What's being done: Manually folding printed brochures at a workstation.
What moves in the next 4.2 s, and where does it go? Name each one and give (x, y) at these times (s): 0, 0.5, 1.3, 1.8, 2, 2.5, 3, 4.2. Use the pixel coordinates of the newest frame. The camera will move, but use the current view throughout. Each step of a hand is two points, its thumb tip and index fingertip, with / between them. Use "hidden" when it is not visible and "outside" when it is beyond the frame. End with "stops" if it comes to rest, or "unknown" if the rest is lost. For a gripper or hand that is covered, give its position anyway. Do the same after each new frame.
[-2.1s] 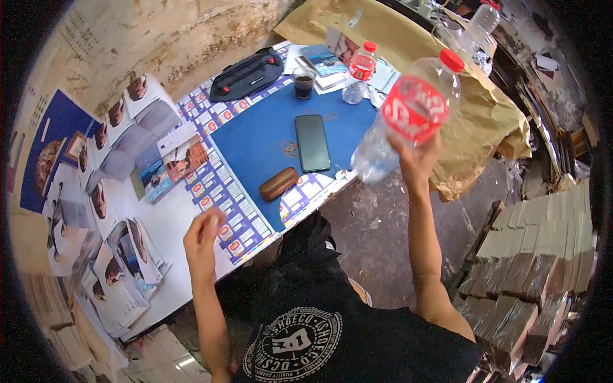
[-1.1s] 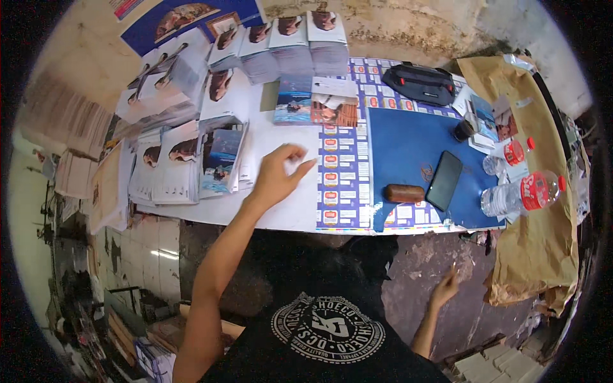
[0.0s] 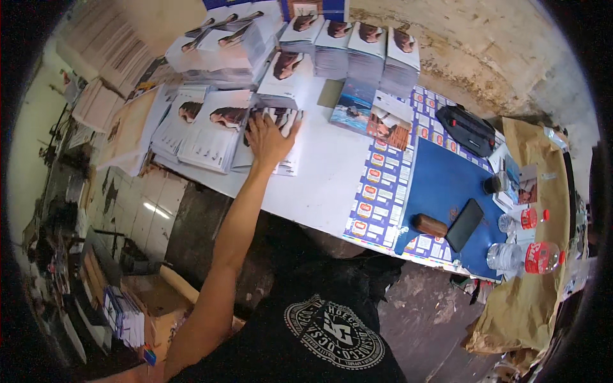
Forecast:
brown wooden creasing block: (429, 226) (429, 226) (429, 226) (429, 226) (429, 226) (429, 226) (429, 226) (387, 236)
printed brochure: (372, 113) (364, 121) (364, 192) stops
left hand: (302, 124)/(269, 109) (343, 136)/(354, 123) (340, 208)/(338, 186) (340, 208)/(338, 188) (340, 209)/(339, 188) (340, 208)/(339, 187) (348, 211)/(354, 197) (353, 208)/(357, 193)
right hand: (367, 316)/(368, 315) (411, 306)/(397, 312) (373, 208)/(379, 188) (367, 211)/(374, 189) (367, 211)/(374, 189) unknown

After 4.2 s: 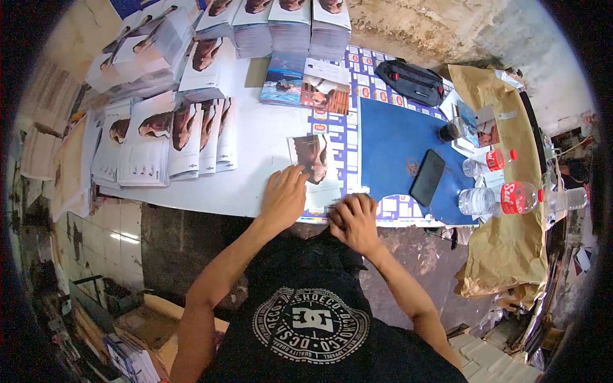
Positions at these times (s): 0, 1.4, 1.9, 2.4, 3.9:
brown wooden creasing block: (351, 208) (396, 175) (396, 175) (396, 175) (331, 132)
printed brochure: (314, 170) (188, 138) stops
printed brochure: (306, 82) (303, 103) (312, 176) (310, 173) hidden
left hand: (307, 187)/(308, 170) (288, 131)/(294, 117) (287, 200)/(277, 174) (291, 189)/(286, 171) unknown
right hand: (333, 217)/(339, 199) (355, 199)/(351, 185) (338, 183)/(335, 166) (318, 189)/(318, 165) (311, 140)/(321, 128)

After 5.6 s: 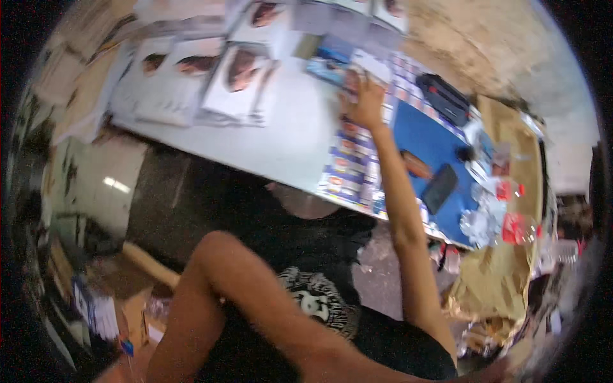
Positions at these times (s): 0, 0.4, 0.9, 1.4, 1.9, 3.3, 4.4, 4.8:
brown wooden creasing block: (415, 165) (415, 165) (415, 165) (415, 165) (415, 165) (415, 165) (415, 165) (359, 177)
printed brochure: (349, 67) (337, 106) (327, 165) (325, 168) (334, 187) (321, 152) stops
left hand: outside/(476, 335) (423, 324)/(437, 312) (261, 205)/(233, 196) (274, 198)/(262, 200) (305, 190)/(303, 177) (303, 153)/(295, 141) (313, 167)/(318, 152) (313, 168)/(318, 153)
right hand: (339, 92)/(356, 67) (327, 144)/(333, 117) (374, 225)/(373, 226) (335, 211)/(347, 184) (405, 223)/(372, 207) (327, 166)/(334, 144) (387, 157)/(410, 146) (339, 180)/(352, 162)

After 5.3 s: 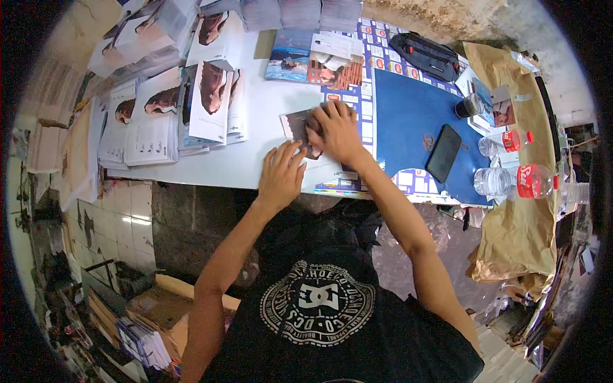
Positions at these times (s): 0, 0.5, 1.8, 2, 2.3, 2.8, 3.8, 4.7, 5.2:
brown wooden creasing block: (327, 121) (400, 141) (406, 138) (406, 138) (406, 138) (406, 138) (406, 138) (334, 97) (366, 169)
printed brochure: (309, 147) (313, 151) (207, 105) stops
printed brochure: (314, 58) (314, 58) (329, 140) (324, 143) (312, 141) (312, 142) (311, 141) (315, 144) (307, 138)
left hand: (303, 164)/(303, 148) (338, 194)/(338, 161) (306, 180)/(313, 152) (288, 165)/(275, 140) (293, 154)/(284, 138) (295, 155)/(287, 138) (305, 158)/(307, 138) (307, 158)/(309, 140) (328, 158)/(321, 133)
right hand: (311, 129)/(316, 112) (380, 138)/(393, 127) (397, 148)/(362, 141) (369, 139)/(353, 137) (322, 154)/(327, 127) (323, 154)/(328, 127) (323, 153)/(329, 127) (314, 99)/(325, 84) (349, 173)/(357, 159)

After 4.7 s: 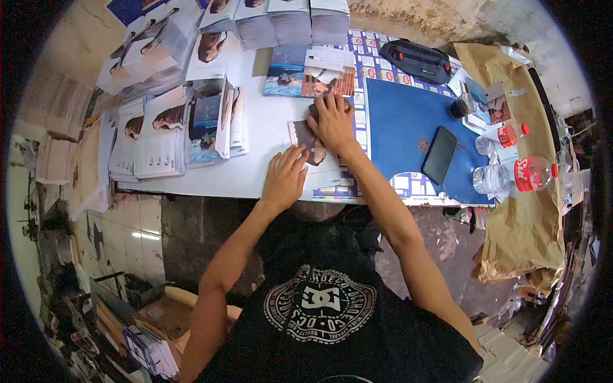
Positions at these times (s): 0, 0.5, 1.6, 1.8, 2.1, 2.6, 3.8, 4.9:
brown wooden creasing block: (327, 108) (361, 175) (395, 145) (399, 144) (399, 138) (399, 143) (412, 115) (415, 129)
printed brochure: (313, 155) (311, 151) (220, 128) (211, 128) (205, 129) (198, 127) stops
left hand: (305, 168)/(306, 151) (324, 167)/(316, 143) (244, 157)/(237, 135) (241, 152)/(234, 136) (224, 130)/(213, 115) (219, 131)/(203, 113) (222, 297)/(223, 293) (250, 254)/(251, 256)
right hand: (308, 112)/(318, 97) (345, 180)/(352, 166) (378, 142)/(388, 132) (383, 141)/(392, 133) (381, 134)/(396, 125) (384, 139)/(399, 126) (391, 112)/(401, 107) (348, 124)/(360, 99)

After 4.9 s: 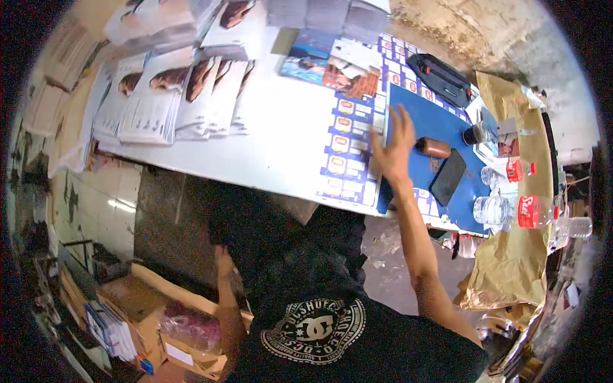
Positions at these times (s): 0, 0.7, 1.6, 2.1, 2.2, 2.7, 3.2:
printed brochure: (331, 63) (347, 66) (337, 158) (314, 147) stops
left hand: (228, 242)/(229, 244) (238, 274)/(241, 273) (288, 159)/(284, 137) (285, 165)/(271, 148) (287, 162)/(277, 148) (290, 158)/(280, 145) (291, 160)/(282, 146)
right hand: (371, 128)/(391, 106) (324, 82)/(328, 69) (386, 176)/(374, 166) (339, 162)/(339, 144) (330, 165)/(329, 142) (326, 168)/(325, 140) (324, 170)/(324, 142)

